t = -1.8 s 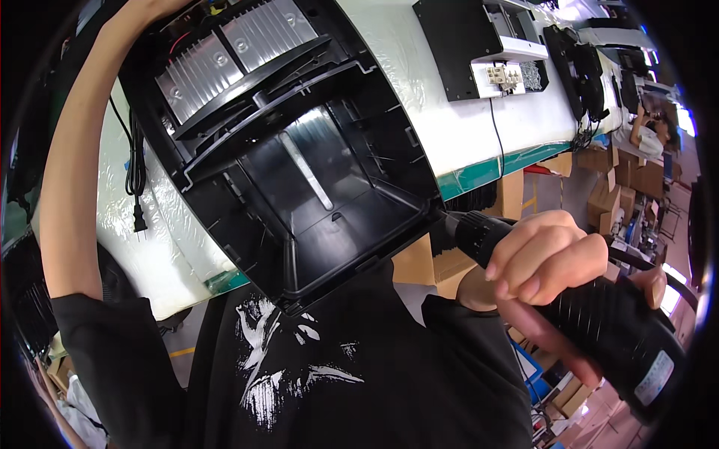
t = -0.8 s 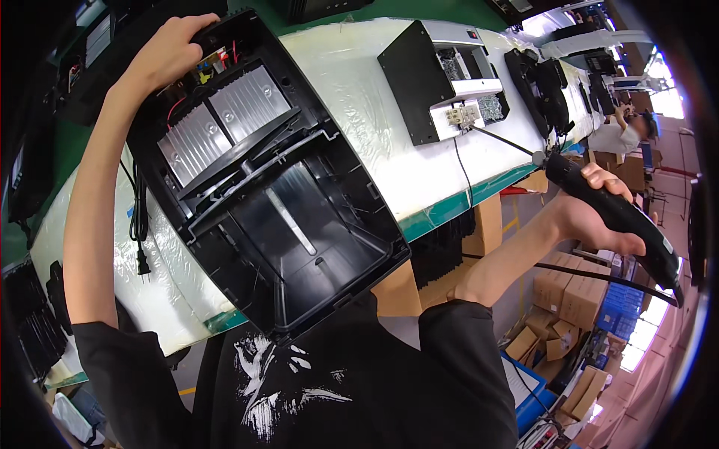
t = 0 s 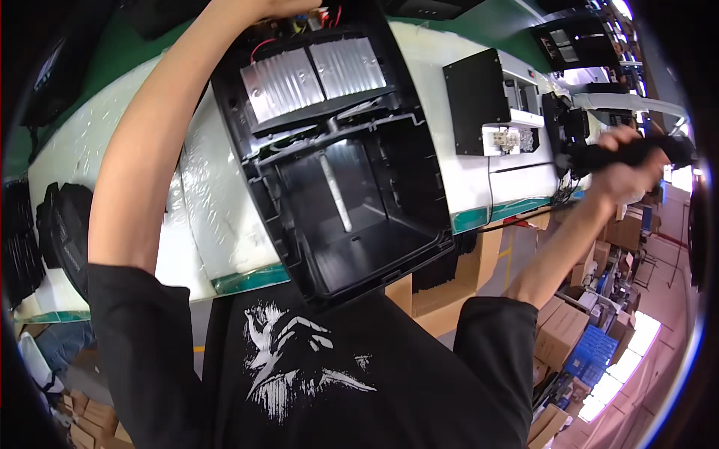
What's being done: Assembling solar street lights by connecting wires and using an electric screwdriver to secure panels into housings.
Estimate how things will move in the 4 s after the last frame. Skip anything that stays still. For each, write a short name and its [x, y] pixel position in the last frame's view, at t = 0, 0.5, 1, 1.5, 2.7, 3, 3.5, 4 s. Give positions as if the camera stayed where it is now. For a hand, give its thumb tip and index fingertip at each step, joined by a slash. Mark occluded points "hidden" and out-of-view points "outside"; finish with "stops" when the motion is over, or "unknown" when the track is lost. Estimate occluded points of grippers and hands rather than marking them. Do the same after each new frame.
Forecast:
black lamp housing with heat sinks: [331, 140] [338, 152] [338, 144] [339, 142] [328, 140] [328, 140] [330, 150] [336, 161]
black electric screwdriver: [618, 154] [554, 424] [446, 427] [427, 400] [613, 311] [546, 186] [514, 166] [514, 168]
bundled black power cord: [175, 146] [175, 146] [175, 146] [175, 146] [175, 146] [201, 114] [217, 120] [217, 115]
left hand: outside outside outside outside [195, 47]/[194, 23] [203, 120]/[193, 99] [219, 134]/[205, 112] [233, 156]/[222, 117]

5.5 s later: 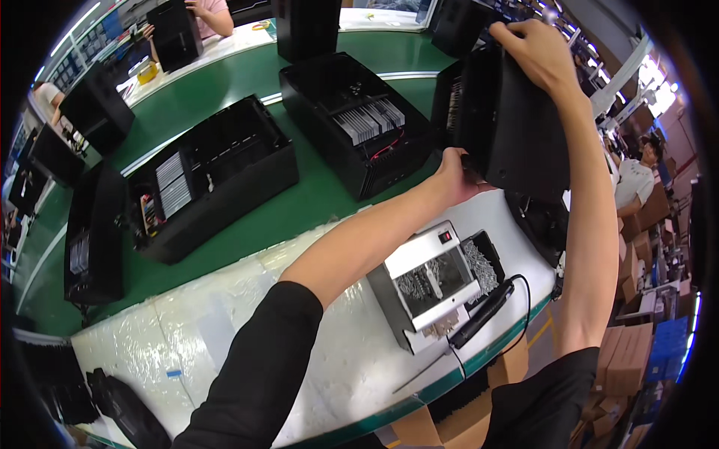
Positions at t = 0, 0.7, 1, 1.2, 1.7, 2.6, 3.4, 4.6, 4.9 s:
black lamp housing with heat sinks: [506, 118] [456, 66] [453, 65] [453, 65] [453, 65] hidden hidden hidden hidden
black lamp housing with heat sinks: [213, 180] [213, 180] [213, 180] [214, 176] [222, 169] [264, 363] [200, 413] [243, 377] [240, 377]
bundled black power cord: [472, 171] [470, 153] [470, 153] [470, 153] [470, 153] hidden hidden hidden hidden
bundled black power cord: hidden hidden [129, 219] [129, 219] [143, 210] hidden [147, 432] outside outside
left hand: [471, 152]/[494, 154] [433, 95]/[438, 93] [185, 228]/[175, 201] [185, 240]/[174, 224] [200, 215]/[193, 198] outside outside/[171, 447] outside outside
right hand: [497, 28]/[510, 29] [474, 52]/[477, 35] [467, 152]/[464, 122] [402, 314]/[389, 284] [310, 425]/[307, 415] [323, 370]/[299, 366] outside outside/[376, 442] outside

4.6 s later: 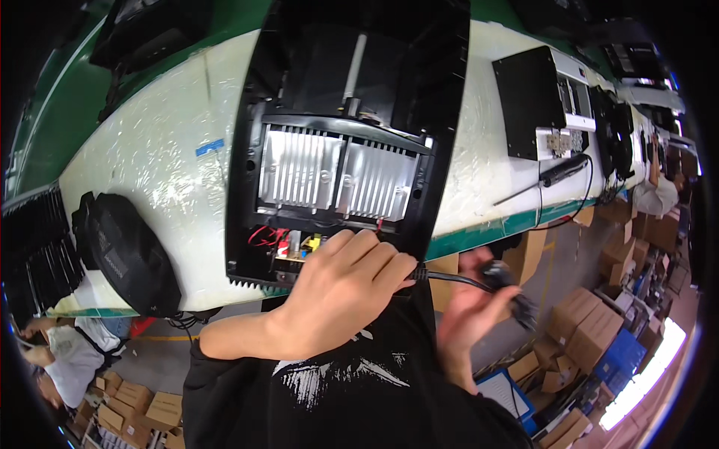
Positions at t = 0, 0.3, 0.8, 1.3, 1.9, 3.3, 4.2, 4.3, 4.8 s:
black lamp housing with heat sinks: [348, 140] [343, 139] [342, 137] [344, 128] [369, 127] [472, 177] stops
bundled black power cord: [502, 283] [437, 265] [430, 275] [423, 266] [461, 258] hidden hidden hidden hidden
left hand: [396, 281]/[404, 259] [379, 287]/[408, 266] [376, 280]/[397, 264] [380, 277]/[391, 260] [297, 223]/[270, 163] [556, 205]/[572, 197] [551, 200]/[568, 194] unknown
right hand: [518, 290]/[491, 260] [437, 303]/[448, 285] [409, 285]/[425, 290] [404, 281]/[427, 277] [472, 210]/[465, 244] [491, 257]/[504, 266] [483, 236]/[492, 230] [483, 237]/[491, 229] [480, 235]/[486, 224]

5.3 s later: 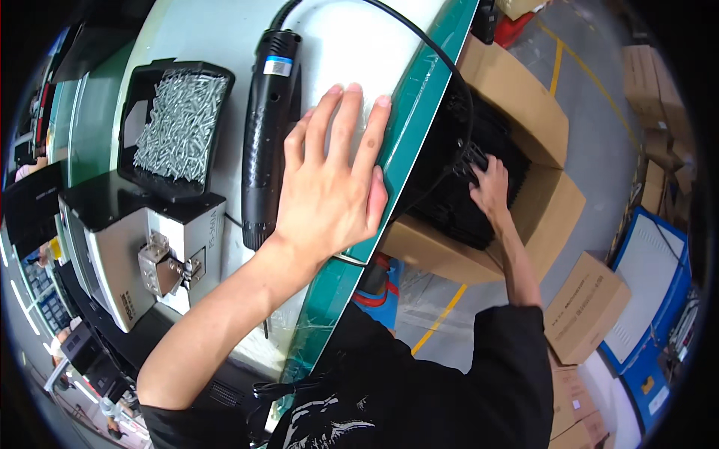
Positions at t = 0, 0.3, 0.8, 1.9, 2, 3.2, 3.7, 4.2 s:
stack of black plastic panels: [477, 168] [524, 224] [384, 321] [203, 388] [204, 387] [193, 409] stops
single black plastic panel: hidden hidden hidden hidden hidden outside [163, 423] [160, 396]
left hand: [365, 170]/[378, 99] [385, 159]/[384, 95] [139, 433]/[155, 416] [259, 400]/[253, 401] [258, 400]/[252, 401] outside/[212, 445] [177, 437]/[155, 418] [164, 407]/[150, 396]
right hand: [473, 185]/[472, 165] [518, 277]/[543, 243] [182, 440]/[137, 416] [195, 402]/[198, 391] [195, 398]/[195, 385] outside [168, 425]/[131, 403] [164, 391]/[138, 375]

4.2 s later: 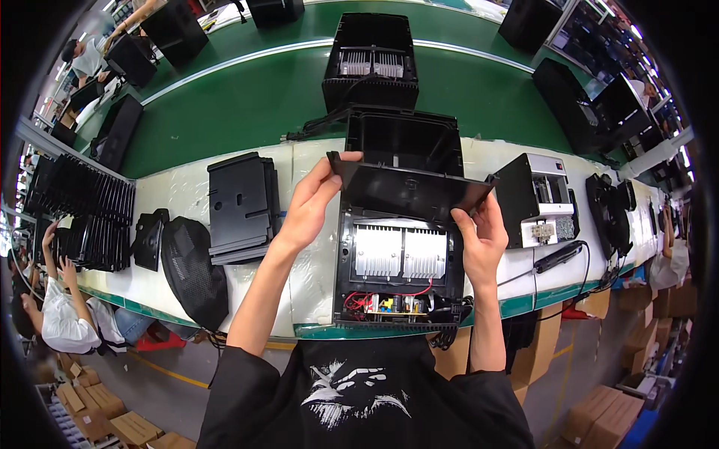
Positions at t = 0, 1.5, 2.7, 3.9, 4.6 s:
black electric screwdriver: [558, 257] [558, 257] [561, 259] [629, 245] [638, 350]
black lamp housing with heat sinks: [399, 230] [399, 230] [399, 230] [374, 229] [409, 225]
single black plastic panel: [410, 191] [405, 195] [417, 204] [369, 232] [407, 195]
bundled black power cord: [452, 326] [452, 326] [452, 326] [453, 316] [466, 312]
left hand: [338, 177]/[357, 157] [331, 193]/[343, 171] [396, 207]/[406, 194] [326, 288]/[304, 229] [348, 253]/[342, 199]
right hand: [456, 212]/[473, 185] [442, 211]/[473, 184] [557, 246]/[564, 264] [645, 259]/[626, 232] unknown

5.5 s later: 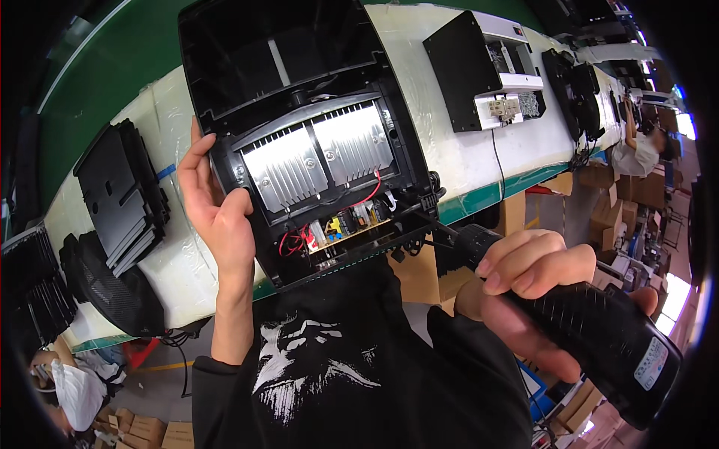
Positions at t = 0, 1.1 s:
black electric screwdriver: [556, 303] [551, 288]
bundled black power cord: [421, 224] [432, 202]
right hand: [566, 402]/[661, 277] [551, 386]/[645, 273]

